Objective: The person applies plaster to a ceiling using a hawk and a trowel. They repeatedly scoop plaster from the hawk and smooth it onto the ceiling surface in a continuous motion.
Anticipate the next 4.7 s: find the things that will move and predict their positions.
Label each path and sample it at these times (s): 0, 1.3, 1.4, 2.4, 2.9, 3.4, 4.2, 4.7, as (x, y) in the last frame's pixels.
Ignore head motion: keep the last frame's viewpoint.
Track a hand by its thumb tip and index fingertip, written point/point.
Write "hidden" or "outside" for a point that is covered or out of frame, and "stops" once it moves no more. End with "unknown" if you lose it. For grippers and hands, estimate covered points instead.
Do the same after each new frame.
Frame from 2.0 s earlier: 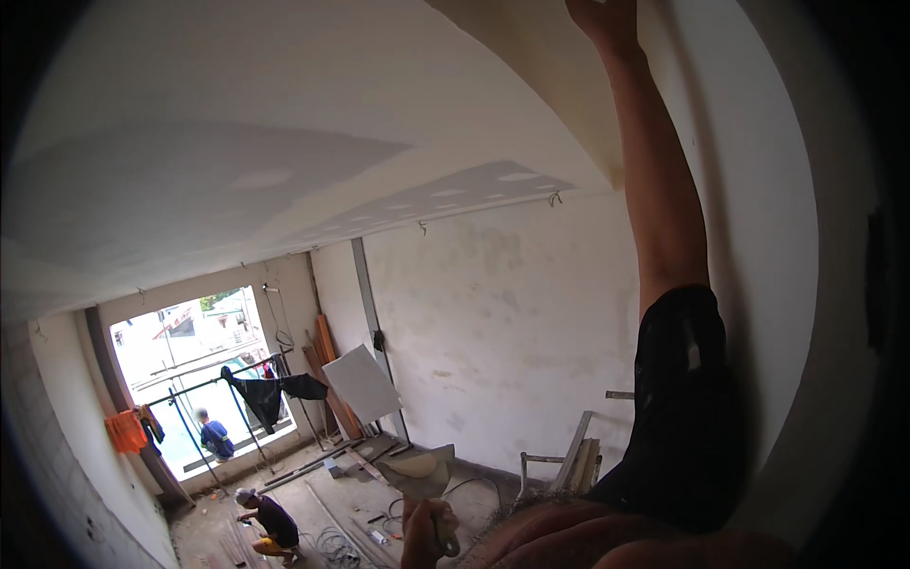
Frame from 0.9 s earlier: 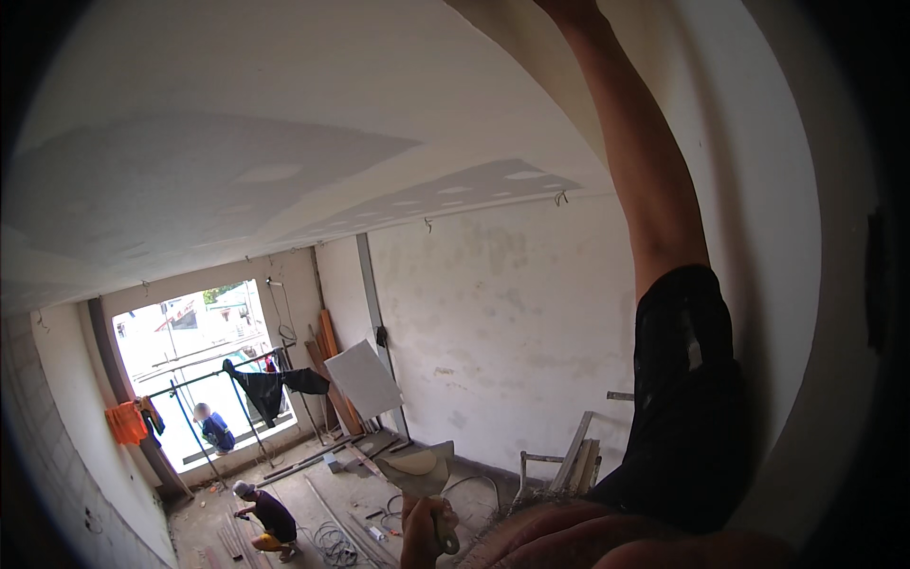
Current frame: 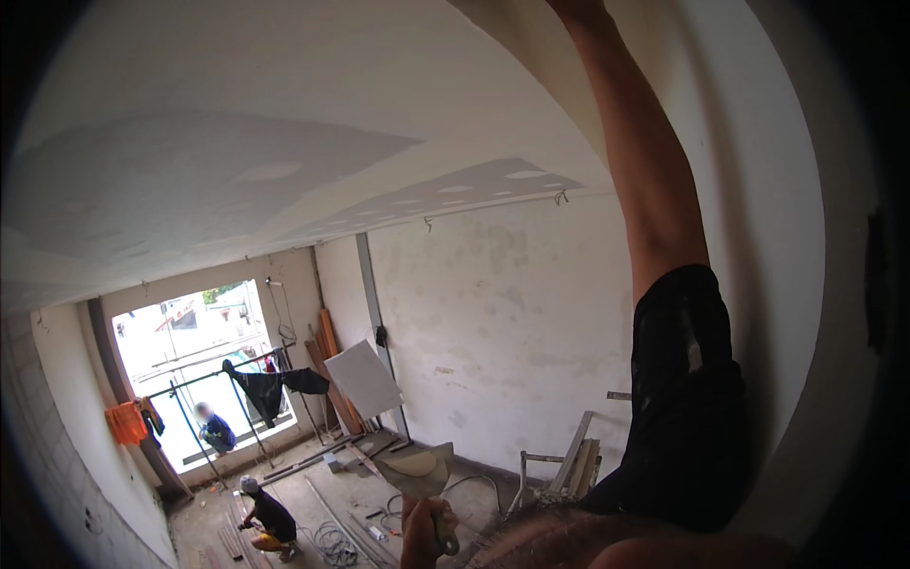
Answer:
wide putty knife with yellow handle: (422, 482) (421, 516) (419, 518) (418, 462) (443, 485) (442, 488) (435, 490) (432, 491)
flat rectangular dark metal scraper: hidden (450, 456) (456, 447) (449, 413) (608, 49) outside hidden hidden
left hand: (438, 504)/(426, 484) (426, 536)/(414, 510) (425, 538)/(415, 512) (407, 498)/(405, 452) (454, 502)/(457, 508) (457, 507)/(463, 517) (450, 508)/(456, 518) (448, 511)/(456, 520)
right hand: outside (444, 446)/(439, 448) (449, 439)/(447, 439) (467, 419)/(464, 413) (619, 66)/(650, 41) outside outside outside

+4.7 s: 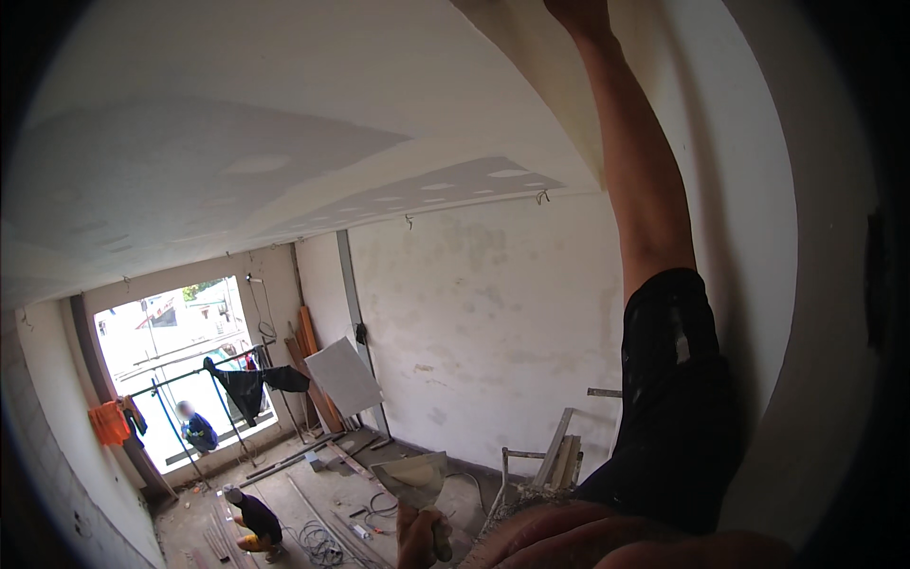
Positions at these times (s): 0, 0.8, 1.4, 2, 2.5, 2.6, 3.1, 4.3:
wide putty knife with yellow handle: (417, 488) (416, 488) (416, 481) (392, 455) (417, 391) (422, 386) (424, 436) (423, 444)
flat rectangular dark metal scraper: hidden outside (422, 422) (427, 386) (447, 346) (489, 277) (555, 13) hidden
left hand: (434, 508)/(442, 517) (431, 506)/(441, 514) (423, 504)/(414, 469) (408, 478)/(384, 446) (415, 444)/(411, 389) (418, 437)/(409, 385) (437, 464)/(424, 431) (435, 473)/(421, 438)
right hand: outside outside (415, 409)/(390, 392) (443, 374)/(435, 356) (470, 338)/(475, 334) (507, 274)/(520, 263) outside outside

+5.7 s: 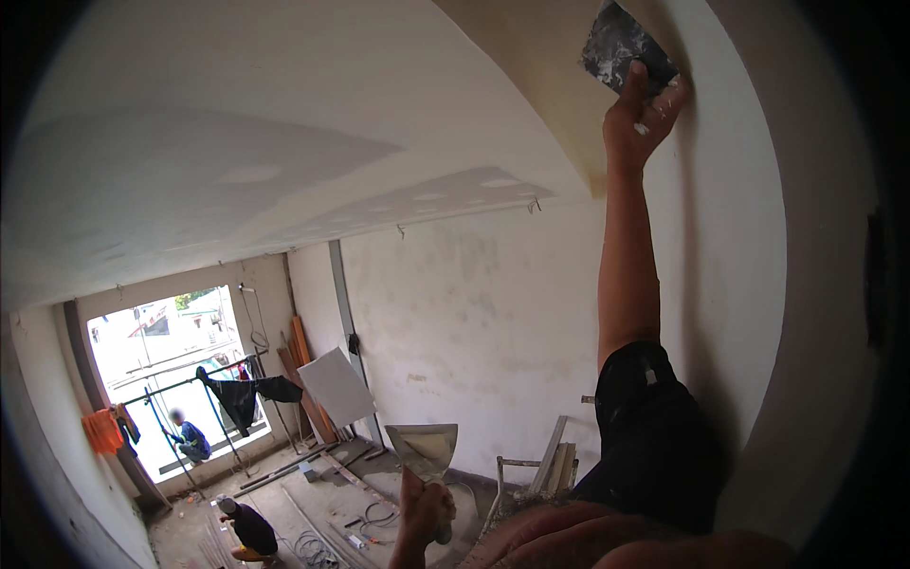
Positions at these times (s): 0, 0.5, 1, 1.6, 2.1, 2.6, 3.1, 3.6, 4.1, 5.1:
wide putty knife with yellow handle: (428, 461) (430, 464) (411, 465) (418, 467) (419, 468) (419, 468) (422, 469) (424, 471) (423, 470) (386, 469)
flat rectangular dark metal scraper: (626, 51) (452, 409) (576, 13) outside outside outside outside outside (551, 3) (466, 358)
left hand: (440, 489)/(426, 458) (436, 493)/(421, 448) (421, 501)/(398, 452) (428, 500)/(406, 455) (428, 501)/(408, 457) (427, 502)/(405, 457) (429, 503)/(406, 455) (430, 503)/(409, 457) (431, 503)/(412, 460) (402, 502)/(395, 473)
right hand: (630, 62)/(651, 64) (437, 399)/(416, 384) (601, 27)/(621, 7) outside outside outside outside outside outside (479, 345)/(471, 330)

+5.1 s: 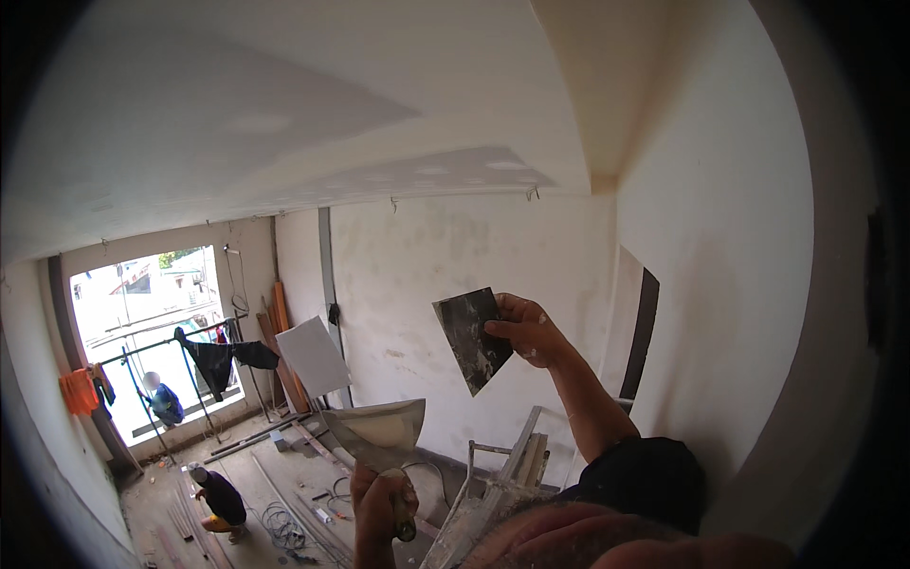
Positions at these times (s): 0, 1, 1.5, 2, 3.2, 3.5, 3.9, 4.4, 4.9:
wide putty knife with yellow handle: (382, 447) (384, 456) (387, 464) (389, 471) stops
flat rectangular dark metal scraper: (473, 337) (628, 152) (590, 3) (580, 3) hidden hidden hidden (583, 6) hidden
right hand: (488, 326)/(480, 309) (643, 179)/(660, 161) (606, 9)/outside outside outside outside outside (596, 2)/outside outside

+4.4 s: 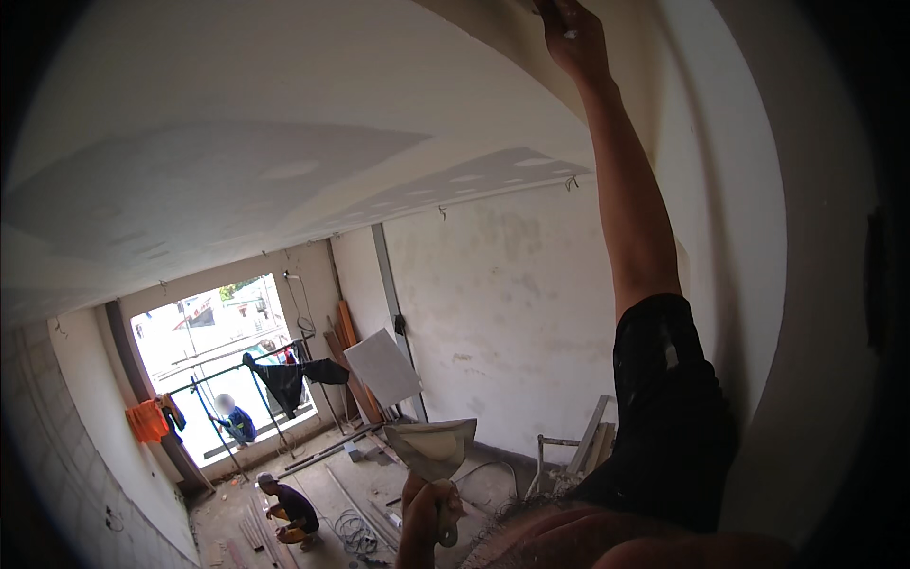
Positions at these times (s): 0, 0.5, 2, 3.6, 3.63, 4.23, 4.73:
wide putty knife with yellow handle: (434, 459) (434, 459) (431, 462) (345, 490) (346, 492) (368, 513) (331, 525)
flat rectangular dark metal scraper: (532, 6) hidden (533, 263) (388, 480) (384, 484) (403, 495) (394, 479)
left hand: (444, 487)/(444, 465) (444, 486)/(445, 465) (429, 487)/(434, 458) (374, 496)/(359, 490) (373, 502)/(355, 495) (370, 553)/(351, 516) (369, 527)/(363, 525)
right hand: outside outside (551, 278)/(552, 254) (402, 467)/(390, 462) (397, 471)/(384, 467) (391, 489)/(372, 492) (403, 464)/(385, 460)

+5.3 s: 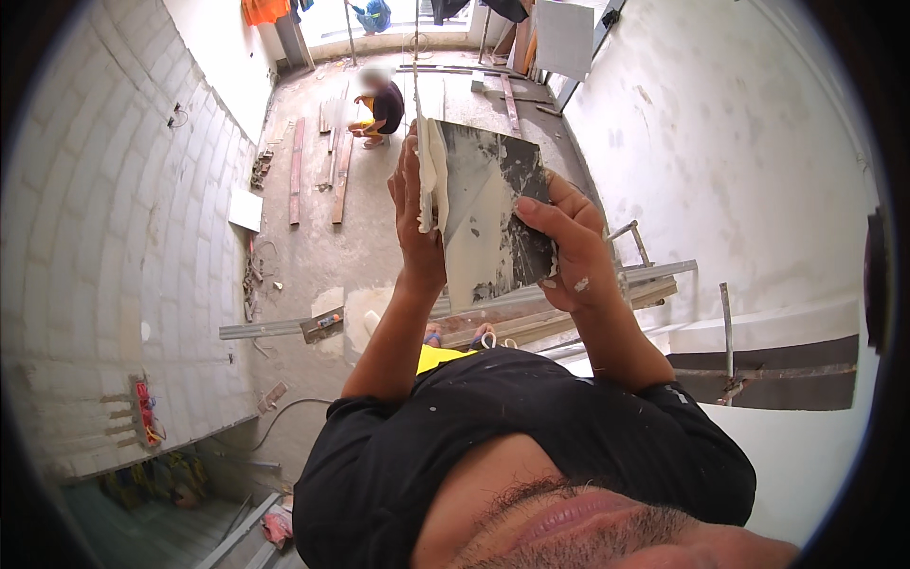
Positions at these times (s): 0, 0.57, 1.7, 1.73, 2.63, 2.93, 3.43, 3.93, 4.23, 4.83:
wide putty knife with yellow handle: (424, 178) (462, 143) (569, 251) (569, 251) (555, 250) (556, 256) (557, 266) (553, 264) (549, 253) (555, 263)
flat rectangular dark metal scraper: (491, 213) (564, 188) hidden hidden hidden hidden hidden hidden hidden hidden
left hand: (452, 199)/(431, 162) (448, 210)/(450, 158) (556, 290)/(556, 310) (556, 291)/(555, 311) (539, 298)/(552, 288) (540, 297)/(549, 303) (538, 316)/(564, 282) (538, 317)/(559, 283) (538, 289)/(541, 312) (535, 313)/(560, 276)
right hand: (525, 202)/(506, 172) (591, 192)/(574, 150) unknown

